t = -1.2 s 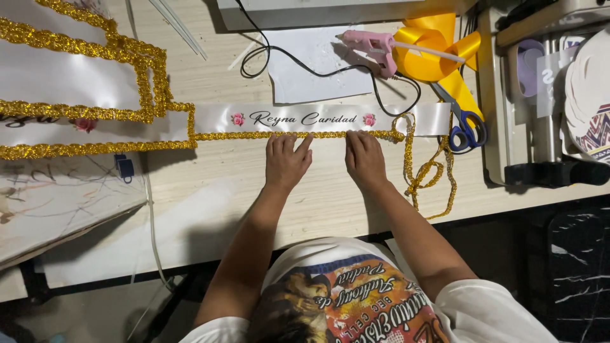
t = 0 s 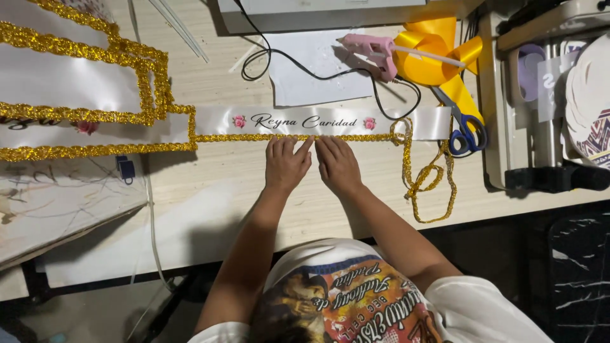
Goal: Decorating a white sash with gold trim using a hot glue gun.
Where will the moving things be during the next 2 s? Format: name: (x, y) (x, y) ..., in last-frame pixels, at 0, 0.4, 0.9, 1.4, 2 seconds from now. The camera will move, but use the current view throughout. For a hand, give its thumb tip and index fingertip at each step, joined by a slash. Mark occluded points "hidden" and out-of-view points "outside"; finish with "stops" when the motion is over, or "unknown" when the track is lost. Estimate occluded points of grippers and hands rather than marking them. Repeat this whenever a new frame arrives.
left hand: (309, 153)/(311, 136) (308, 152)/(311, 136) (304, 146)/(297, 133) (295, 145)/(291, 138) (332, 157)/(331, 142)
right hand: (323, 159)/(319, 139) (338, 156)/(338, 136) (337, 152)/(338, 136) (340, 152)/(340, 136) (344, 151)/(345, 138)

